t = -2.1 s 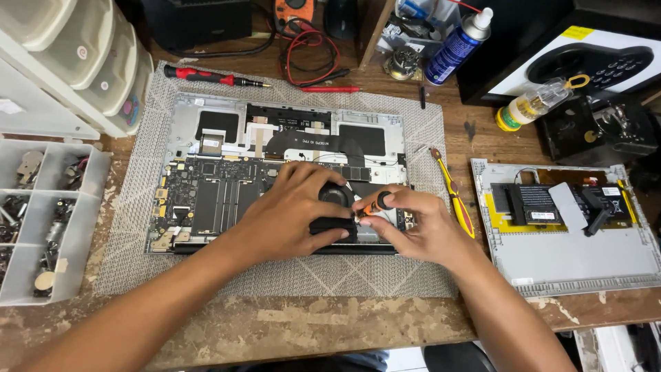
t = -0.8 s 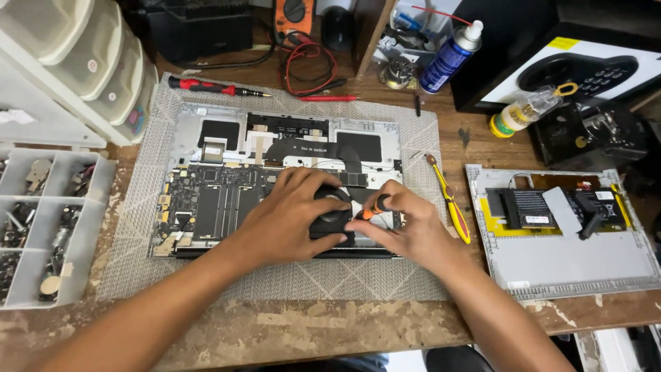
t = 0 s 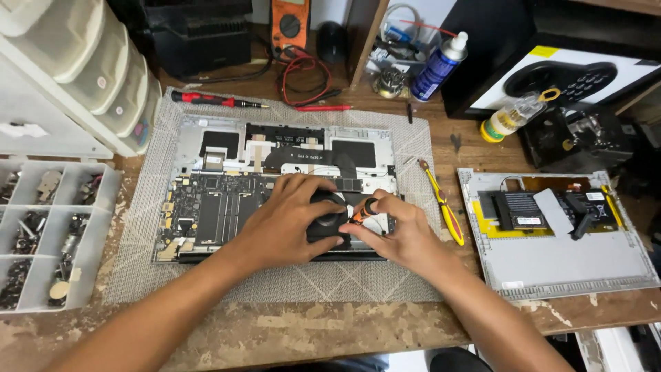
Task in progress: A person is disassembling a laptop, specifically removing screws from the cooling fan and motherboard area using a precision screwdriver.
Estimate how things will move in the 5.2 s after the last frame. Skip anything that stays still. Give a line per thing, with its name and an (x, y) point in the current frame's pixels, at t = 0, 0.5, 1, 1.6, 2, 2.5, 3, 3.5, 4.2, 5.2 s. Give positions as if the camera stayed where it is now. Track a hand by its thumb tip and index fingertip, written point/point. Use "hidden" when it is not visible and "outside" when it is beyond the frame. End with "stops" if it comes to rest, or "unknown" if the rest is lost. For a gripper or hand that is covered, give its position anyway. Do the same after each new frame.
orange and black precision screwdriver: (364, 211) (391, 184) (401, 178) (387, 188) (388, 191) (389, 199) (392, 198) (401, 191) (442, 190) (428, 198)
left hand: (336, 244)/(337, 214) (333, 238)/(336, 221) (337, 245)/(340, 233) (339, 236)/(338, 232) (342, 235)/(337, 231) (338, 229)/(332, 226) (341, 235)/(332, 221) (339, 228)/(335, 218) (387, 266)/(396, 225) (389, 264)/(397, 225)
right hand: (351, 225)/(372, 206) (375, 200)/(406, 168) (383, 192)/(431, 153) (371, 203)/(419, 163) (370, 208)/(422, 171) (368, 216)/(430, 188) (366, 217)/(432, 188) (379, 206)/(443, 179) (424, 206)/(464, 179) (404, 216)/(446, 194)

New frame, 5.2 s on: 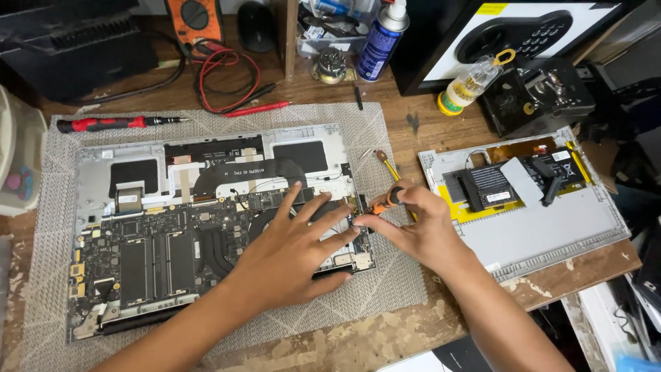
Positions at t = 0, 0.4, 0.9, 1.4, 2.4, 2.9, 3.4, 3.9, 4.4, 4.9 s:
orange and black precision screwdriver: (384, 203) (384, 200) (384, 202) (377, 204) (382, 205) (373, 201) (369, 180) (371, 184) (398, 169) (390, 173)
left hand: (353, 282)/(358, 233) (352, 282)/(357, 233) (353, 283)/(357, 234) (352, 281)/(357, 234) (353, 280)/(356, 234) (346, 291)/(356, 235) (342, 262)/(340, 226) (342, 265)/(343, 223) (346, 264)/(346, 218) (354, 266)/(357, 204)
right hand: (363, 223)/(402, 199) (362, 221)/(400, 196) (372, 221)/(399, 194) (363, 223)/(393, 198) (374, 222)/(399, 192) (367, 219)/(386, 187) (367, 198)/(379, 164) (367, 202)/(383, 172) (382, 189)/(424, 145) (377, 196)/(407, 154)

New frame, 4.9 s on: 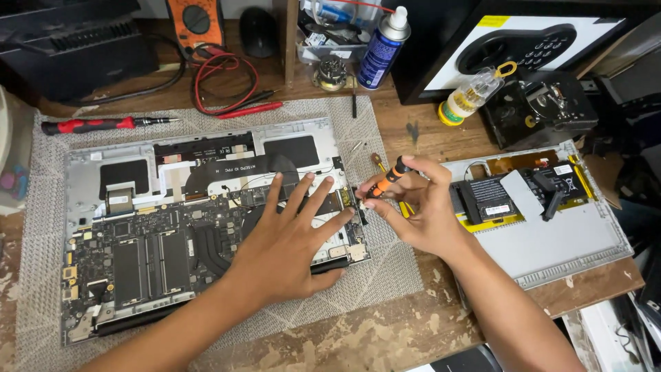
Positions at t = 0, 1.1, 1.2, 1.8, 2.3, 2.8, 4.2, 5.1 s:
orange and black precision screwdriver: (384, 183) (386, 185) (387, 186) (397, 194) (399, 190) (400, 188) (393, 178) (388, 194)
left hand: (347, 276)/(352, 213) (347, 274)/(353, 210) (346, 274)/(351, 215) (343, 275)/(352, 242) (344, 273)/(358, 242) (343, 272)/(357, 246) (283, 225)/(311, 209) (325, 251)/(337, 233)
right hand: (371, 205)/(402, 165) (371, 211)/(406, 164) (371, 211)/(405, 166) (374, 222)/(418, 174) (376, 213)/(420, 172) (375, 211)/(422, 171) (377, 200)/(419, 149) (368, 215)/(415, 153)

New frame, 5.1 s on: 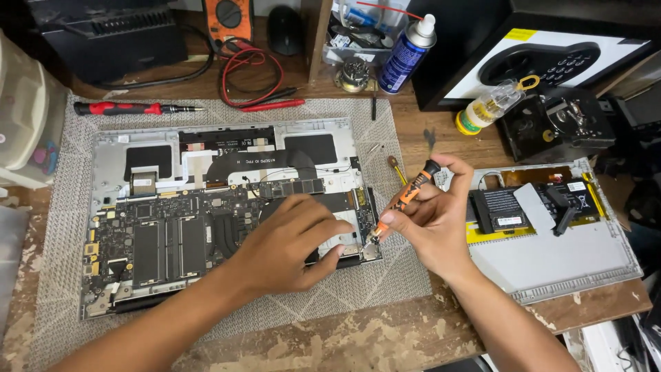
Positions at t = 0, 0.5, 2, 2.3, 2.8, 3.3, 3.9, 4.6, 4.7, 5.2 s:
orange and black precision screwdriver: (405, 197) (398, 204) (396, 207) (394, 207) (409, 183) (333, 143) (332, 175) (331, 183) (330, 185) (337, 181)
left hand: (340, 248)/(354, 231) (355, 248)/(360, 245) (339, 229)/(344, 227) (339, 234)/(346, 232) (330, 220)/(338, 224) (257, 200)/(262, 203) (266, 206)/(268, 206) (264, 206)/(269, 210) (263, 206)/(268, 211) (268, 212)/(270, 205)
right hand: (384, 217)/(434, 159) (375, 219)/(423, 165) (386, 214)/(389, 207) (386, 216)/(387, 206) (402, 186)/(409, 171) (321, 159)/(389, 106) (319, 187)/(378, 150) (316, 196)/(370, 165) (315, 200)/(369, 170) (322, 195)/(384, 169)

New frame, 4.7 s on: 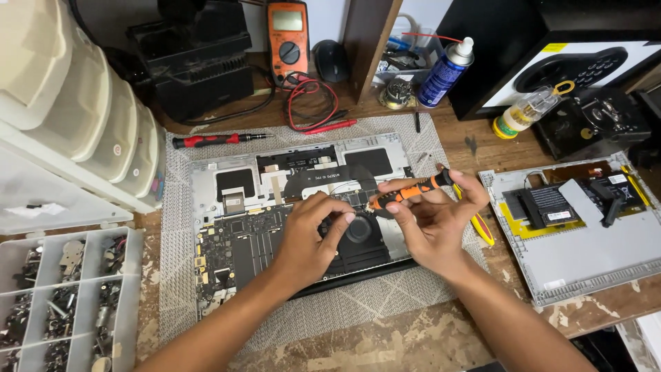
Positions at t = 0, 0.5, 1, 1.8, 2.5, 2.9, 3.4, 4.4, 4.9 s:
orange and black precision screwdriver: (411, 191) (412, 188) (411, 186) (392, 197) (391, 198) (387, 202) (370, 211) (356, 215) (350, 219)
left hand: (351, 214)/(355, 218) (353, 219)/(355, 213) (344, 232)/(322, 189) (349, 238)/(325, 184) (355, 242)/(328, 203) (354, 244)/(328, 208) (354, 251)/(331, 213) (353, 251)/(331, 209) (352, 253)/(331, 204)
right hand: (394, 206)/(449, 175) (397, 201)/(457, 174) (394, 202)/(449, 172) (379, 211)/(423, 177) (377, 213)/(422, 179) (370, 217)/(416, 183) (356, 227)/(392, 193) (351, 230)/(376, 205) (336, 239)/(361, 209)

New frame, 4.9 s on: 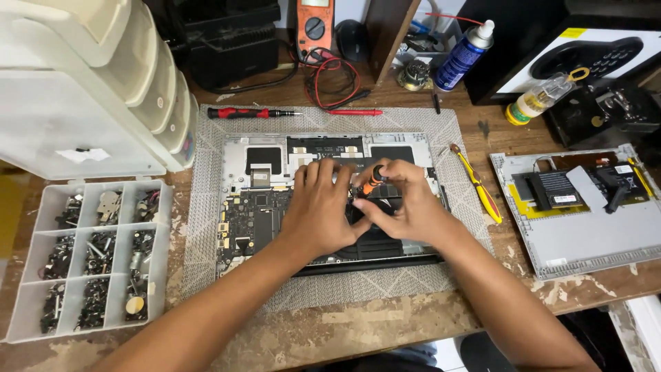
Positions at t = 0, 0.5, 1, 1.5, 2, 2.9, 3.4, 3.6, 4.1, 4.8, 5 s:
left hand: (368, 219)/(351, 172) (372, 217)/(352, 162) (368, 213)/(353, 163) (375, 229)/(360, 164) (375, 230)/(357, 162) (369, 216)/(350, 155) (367, 216)/(351, 155) (367, 214)/(350, 154) (368, 215)/(352, 157) stops
right hand: (356, 202)/(382, 172) (364, 200)/(386, 167) (372, 203)/(392, 171) (361, 198)/(386, 172) (361, 197)/(395, 173) (353, 194)/(385, 169) (352, 200)/(382, 174) (362, 200)/(384, 174) (360, 200)/(382, 175) (363, 200)/(383, 174) (357, 198)/(375, 174)

